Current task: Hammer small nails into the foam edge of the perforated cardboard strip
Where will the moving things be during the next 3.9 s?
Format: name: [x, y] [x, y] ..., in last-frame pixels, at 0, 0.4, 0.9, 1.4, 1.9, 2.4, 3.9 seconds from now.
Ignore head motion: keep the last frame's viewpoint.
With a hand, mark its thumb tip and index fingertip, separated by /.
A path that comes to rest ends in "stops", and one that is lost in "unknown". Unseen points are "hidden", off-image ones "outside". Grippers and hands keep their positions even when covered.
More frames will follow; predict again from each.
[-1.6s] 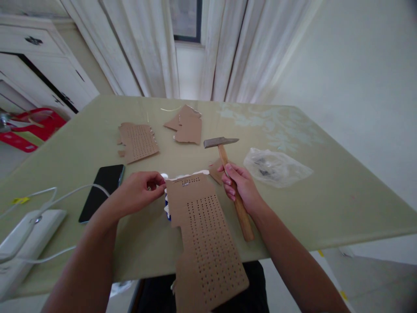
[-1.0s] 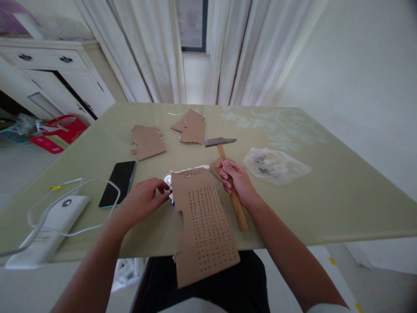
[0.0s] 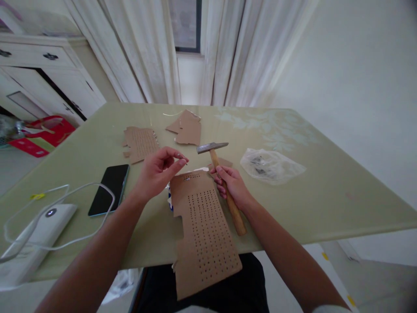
wooden-handled hammer: [223, 179] [223, 181] [224, 182] [224, 182] [222, 182] [222, 182] [235, 170]
small metal nail: [184, 159] [186, 169] [190, 172] stops
left hand: [185, 162]/[181, 161] [184, 169]/[185, 173] [188, 173]/[188, 173] [189, 175]/[189, 174] [188, 175]/[189, 174] [189, 176]/[190, 176] [192, 177]/[194, 177]
right hand: [215, 166]/[213, 173] [215, 166]/[211, 174] [215, 167]/[211, 176] [214, 168]/[211, 176] [213, 169]/[210, 176] [213, 169]/[210, 177] [224, 174]/[240, 186]

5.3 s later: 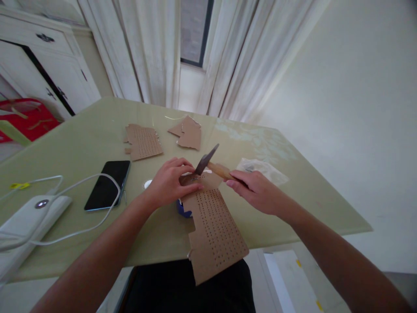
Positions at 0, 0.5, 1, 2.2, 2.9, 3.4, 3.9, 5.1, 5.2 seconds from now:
wooden-handled hammer: [233, 179] [232, 174] [235, 177] [234, 179] [234, 180] [234, 180] [233, 178] [242, 173] [248, 173]
left hand: [203, 187]/[198, 175] [157, 172]/[152, 175] [155, 182]/[151, 185] [195, 170]/[197, 171] [195, 171]/[197, 172] [195, 172]/[197, 173] [198, 174]/[198, 176] [200, 176]/[202, 178] [201, 176]/[202, 178]
right hand: [225, 182]/[235, 192] [229, 159]/[224, 164] [231, 164]/[226, 167] [231, 165]/[224, 169] [231, 165]/[225, 169] [230, 165]/[225, 170] [230, 165]/[223, 171] [235, 176]/[244, 187] [237, 173]/[246, 185]

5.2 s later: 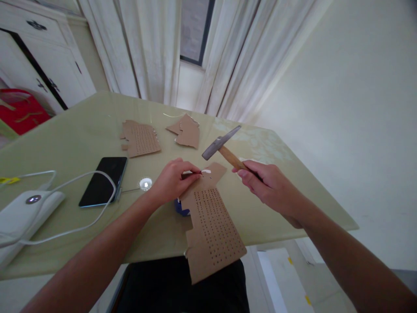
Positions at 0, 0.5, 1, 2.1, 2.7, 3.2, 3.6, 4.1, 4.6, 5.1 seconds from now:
wooden-handled hammer: [246, 171] [236, 181] [236, 181] [235, 183] [235, 183] [235, 183] [235, 183] [234, 183] [234, 183] [243, 177]
small metal nail: hidden hidden hidden [197, 157] [198, 169] [200, 171] stops
left hand: [199, 174]/[201, 176] [204, 186]/[200, 175] [206, 180]/[201, 165] [197, 156]/[195, 156] [197, 168]/[196, 168] [199, 171]/[198, 172] [197, 170]/[198, 171] [197, 171]/[198, 171] [199, 174]/[199, 175] [200, 174]/[200, 176]
right hand: [236, 172]/[244, 184] [228, 182]/[236, 193] [225, 182]/[229, 191] [232, 169]/[224, 175] [230, 170]/[223, 176] [230, 170]/[223, 176] [231, 170]/[223, 176] [230, 171]/[223, 177] [230, 171]/[222, 177] [234, 180]/[242, 190]

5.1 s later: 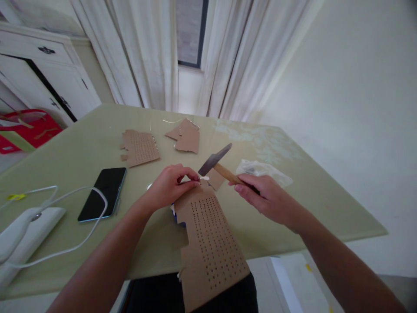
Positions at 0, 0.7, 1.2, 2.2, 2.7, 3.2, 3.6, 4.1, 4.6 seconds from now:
wooden-handled hammer: [242, 184] [237, 188] [242, 187] [239, 183] [241, 188] [237, 192] stops
small metal nail: hidden hidden hidden hidden hidden [142, 204] [174, 170] [193, 173] [197, 178]
left hand: [197, 182]/[198, 184] [199, 184]/[196, 186] [202, 193]/[198, 183] [185, 173]/[185, 171] [117, 212]/[115, 213] [133, 207]/[132, 213] [168, 176]/[170, 173] [191, 174]/[190, 171] [195, 179]/[195, 179]
right hand: [232, 189]/[242, 199] [228, 191]/[240, 202] [231, 188]/[239, 200] [237, 168]/[229, 171] [239, 174]/[232, 178] [235, 177]/[225, 180] [234, 178]/[223, 181] [231, 178]/[223, 183] [231, 179]/[223, 185]

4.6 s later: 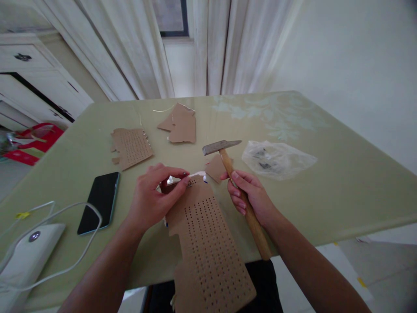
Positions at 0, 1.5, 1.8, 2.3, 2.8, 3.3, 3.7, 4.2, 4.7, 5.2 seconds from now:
wooden-handled hammer: [238, 189] [239, 189] [239, 189] [238, 189] [253, 181] [254, 173] [248, 186] [238, 198] [245, 190] [240, 172]
small metal nail: [189, 177] [192, 177] [192, 178] [194, 182] [197, 179] [197, 179] hidden hidden hidden hidden
left hand: [186, 179]/[187, 178] [189, 180]/[189, 180] [189, 180]/[190, 180] [193, 184]/[193, 186] [196, 181]/[198, 181] [197, 182]/[197, 183] [197, 183]/[198, 183] [202, 188]/[199, 176] [206, 193]/[198, 174] [187, 171]/[189, 166]
right hand: [232, 173]/[223, 180] [232, 173]/[225, 180] [232, 174]/[226, 181] [230, 174]/[224, 180] [240, 179]/[236, 183] [236, 180]/[252, 192] [232, 190]/[250, 203] [227, 201]/[246, 214] [228, 187]/[247, 204] [230, 163]/[224, 168]

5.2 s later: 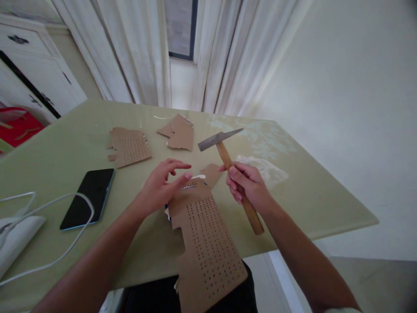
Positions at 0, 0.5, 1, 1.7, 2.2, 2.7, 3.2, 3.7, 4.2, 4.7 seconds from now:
wooden-handled hammer: [235, 177] [231, 185] [226, 187] [223, 187] stops
small metal nail: hidden hidden [188, 174] [195, 181] [196, 181] [196, 180] [196, 180] [196, 181] [198, 181] [202, 183]
left hand: [190, 172]/[190, 169] [155, 188]/[153, 192] [184, 174]/[188, 172] [192, 181]/[194, 181] [192, 181]/[193, 181] [191, 181]/[193, 181] [192, 182]/[193, 182] [192, 181]/[192, 182] [195, 182]/[197, 184] [201, 185]/[202, 188]
right hand: [228, 168]/[221, 173] [221, 167]/[216, 168] [216, 169]/[210, 171] [213, 171]/[208, 173] stops

